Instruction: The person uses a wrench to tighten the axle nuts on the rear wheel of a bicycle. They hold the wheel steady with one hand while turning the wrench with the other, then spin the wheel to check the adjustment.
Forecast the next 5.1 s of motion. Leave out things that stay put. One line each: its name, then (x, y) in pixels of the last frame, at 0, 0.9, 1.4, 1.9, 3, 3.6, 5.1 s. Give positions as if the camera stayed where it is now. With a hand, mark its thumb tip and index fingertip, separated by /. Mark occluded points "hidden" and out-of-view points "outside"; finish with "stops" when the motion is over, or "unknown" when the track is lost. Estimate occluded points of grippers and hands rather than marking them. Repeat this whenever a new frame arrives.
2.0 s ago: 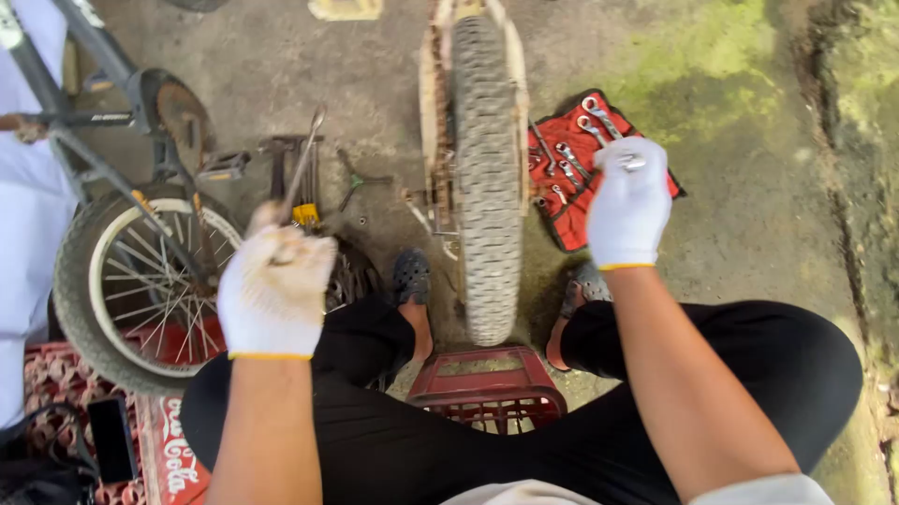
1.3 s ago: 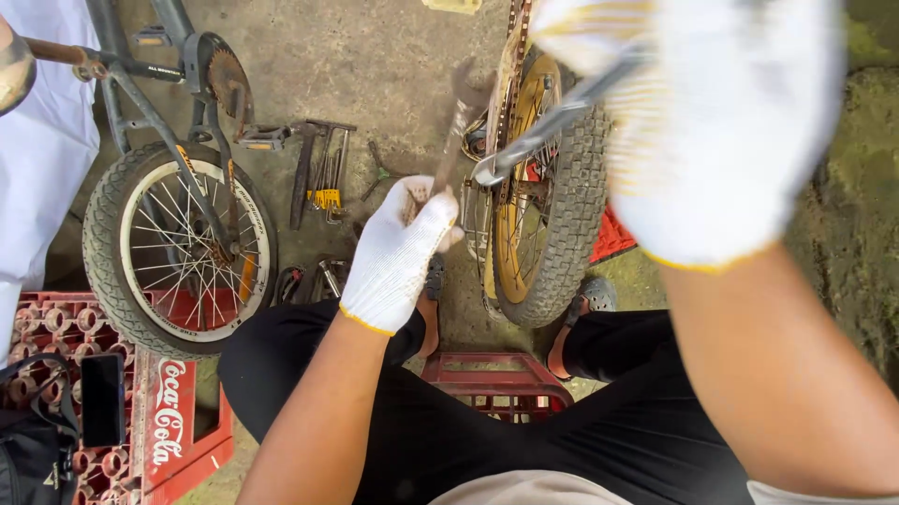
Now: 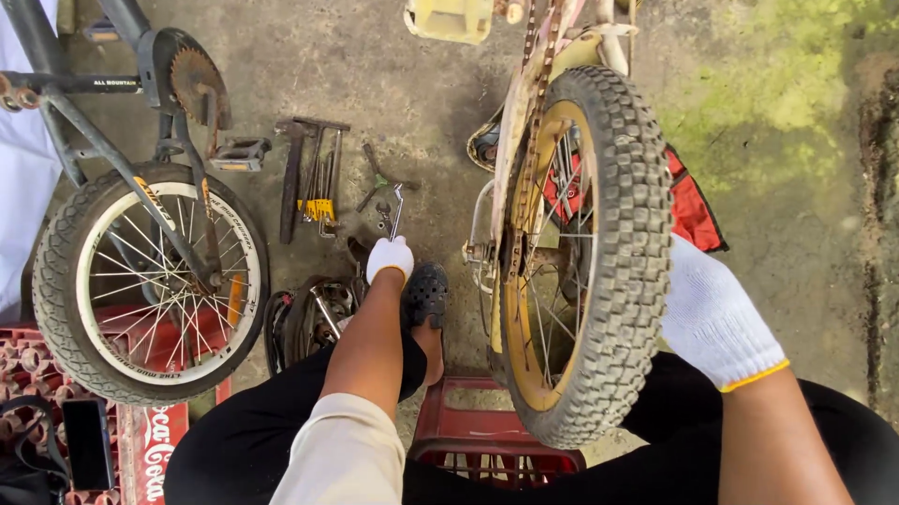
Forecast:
rusty open-end wrench: hidden (388, 214) (390, 206) (393, 197) (461, 322) (475, 286) (462, 255)
silver ring wrench: (396, 213) (438, 214) stops
pink bicycle with yellow-rimmed wheel: (569, 210) hidden hidden (571, 169) (573, 251) (592, 262) (556, 261)
left hand: (395, 250)/(401, 248) (414, 228)/(408, 234) (401, 223)/(392, 231) (405, 213)/(395, 217) (461, 344)/(483, 341) (439, 361)/(442, 344) (473, 259)/(466, 237)

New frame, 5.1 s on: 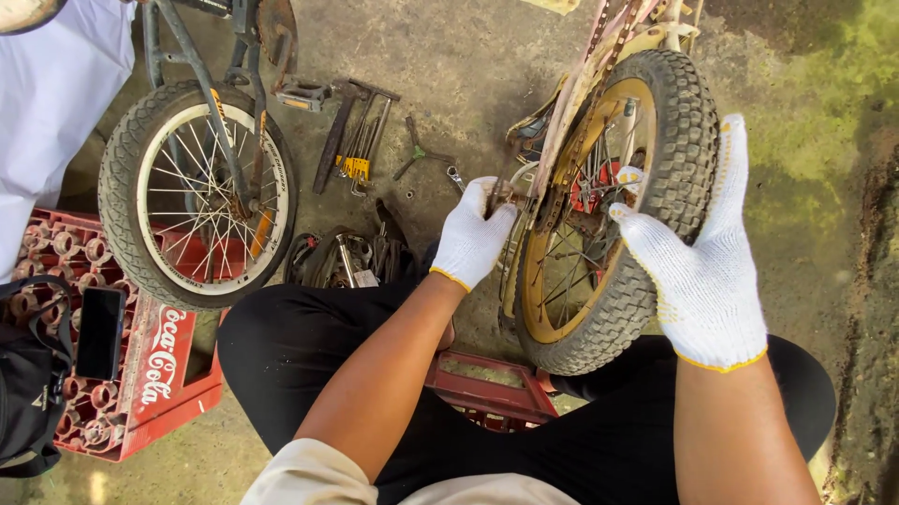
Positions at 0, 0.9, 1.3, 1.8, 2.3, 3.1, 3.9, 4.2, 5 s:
rusty open-end wrench: (500, 198) (501, 189) (478, 187) (502, 236) (511, 229) (527, 215) (513, 238) (521, 225) (509, 235)
pink bicycle with yellow-rimmed wheel: (604, 175) (599, 172) (605, 179) (618, 185) (639, 187) (635, 184) stops
left hand: (509, 204)/(504, 187) (519, 204)/(514, 195) (480, 209)/(488, 198) (489, 267)/(481, 263) (488, 251)/(487, 235) (467, 221)/(470, 227) (503, 284)/(491, 249) (498, 283)/(495, 260) (522, 241)/(527, 244)

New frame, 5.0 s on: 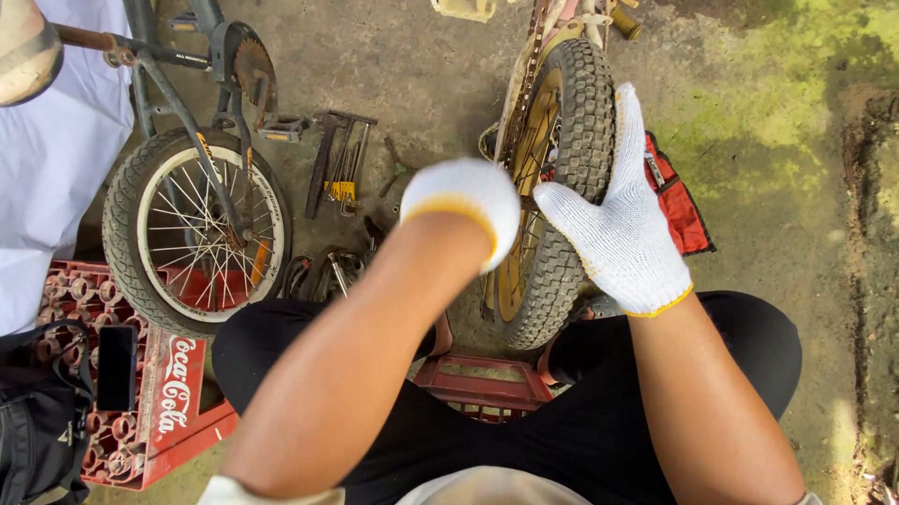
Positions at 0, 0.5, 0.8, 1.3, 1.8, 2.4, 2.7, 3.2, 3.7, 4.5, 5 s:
rusty open-end wrench: (473, 228) (473, 235) (468, 235) (483, 126) (482, 190) (486, 176) (484, 183) (451, 113) (407, 243) (467, 252) (478, 224)
pink bicycle with yellow-rimmed wheel: (552, 157) (555, 158) (553, 160) (555, 150) (552, 128) (558, 126) (559, 129) (558, 131) (562, 151) (562, 161) (563, 159)
left hand: (470, 227)/(480, 232) (479, 260)/(473, 271) (478, 287)/(460, 243) (501, 65)/(481, 53) (489, 161)/(484, 175) (488, 128)/(496, 139) (490, 132)/(493, 145) (437, 65)/(431, 46) (425, 227)/(420, 215) (463, 293)/(455, 269) (503, 235)/(487, 205)

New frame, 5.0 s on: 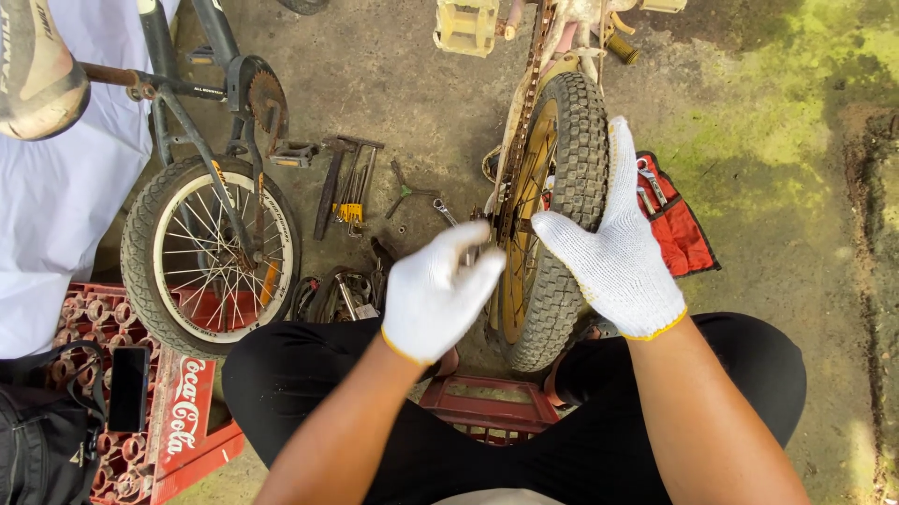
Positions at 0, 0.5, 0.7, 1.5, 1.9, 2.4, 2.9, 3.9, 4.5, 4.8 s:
rusty open-end wrench: (473, 241) (482, 178) (480, 205) (480, 194) (477, 187) (470, 171) (463, 154) (449, 290) (457, 289) (460, 277)
pink bicycle with yellow-rimmed wheel: (552, 180) (553, 160) (552, 152) (548, 152) (549, 148) (544, 146) (546, 149) (536, 187) stops
left hand: (497, 252)/(483, 223) (501, 114)/(475, 121) (495, 177)/(478, 196) (493, 138)/(479, 147) (485, 122)/(484, 141) (502, 180)/(497, 196) (440, 121)/(461, 138) (449, 317)/(451, 298) (464, 322)/(464, 300) (459, 315)/(454, 284)

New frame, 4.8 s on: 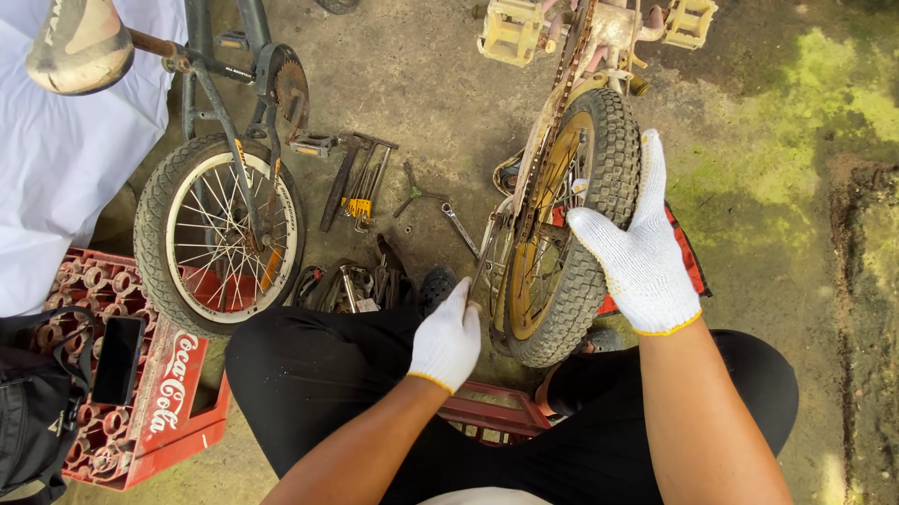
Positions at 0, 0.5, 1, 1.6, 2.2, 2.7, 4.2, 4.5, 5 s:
rusty open-end wrench: (478, 269) (488, 250) (490, 245) (484, 261) (508, 154) (495, 211) (370, 194) (437, 290) (459, 272)
pink bicycle with yellow-rimmed wheel: (572, 182) (569, 181) (569, 177) (572, 179) (582, 164) (582, 158) (582, 182) (572, 192) (575, 186)
left hand: (474, 305)/(470, 276) (484, 277)/(480, 261) (488, 267)/(483, 250) (484, 294)/(471, 273) (529, 103)/(512, 110) (505, 187)/(496, 195) (389, 189)/(396, 196) (433, 310)/(442, 285) (449, 307)/(446, 285)

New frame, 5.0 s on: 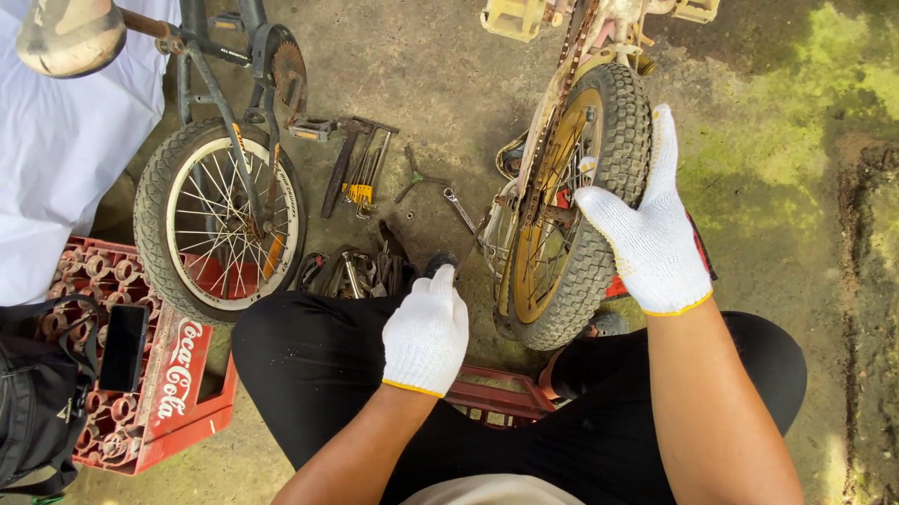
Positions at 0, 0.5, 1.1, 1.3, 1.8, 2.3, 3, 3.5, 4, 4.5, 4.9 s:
rusty open-end wrench: (461, 258) (489, 236) (524, 191) (519, 179) (510, 158) (494, 215) (495, 200) (490, 194) (431, 128) (457, 257) (485, 269)
pink bicycle with yellow-rimmed wheel: (579, 168) (582, 165) (591, 161) (594, 157) (598, 140) (596, 139) (595, 137) (595, 136) (602, 147) (600, 166) (592, 173)
left hand: (451, 292)/(449, 271) (476, 306)/(472, 260) (516, 198)/(516, 173) (556, 94)/(557, 94) (538, 76)/(540, 93) (512, 200)/(501, 208) (511, 159)/(499, 179) (494, 150)/(493, 169) (419, 131)/(428, 149) (451, 268)/(455, 252) (476, 300)/(479, 289)
right hand: (588, 195)/(662, 114) (585, 192)/(662, 116) (562, 191)/(653, 120) (579, 199)/(664, 122) (584, 205)/(666, 123) (581, 210)/(661, 129) (580, 209)/(661, 128) (579, 214)/(659, 130) (584, 208)/(665, 124) stops

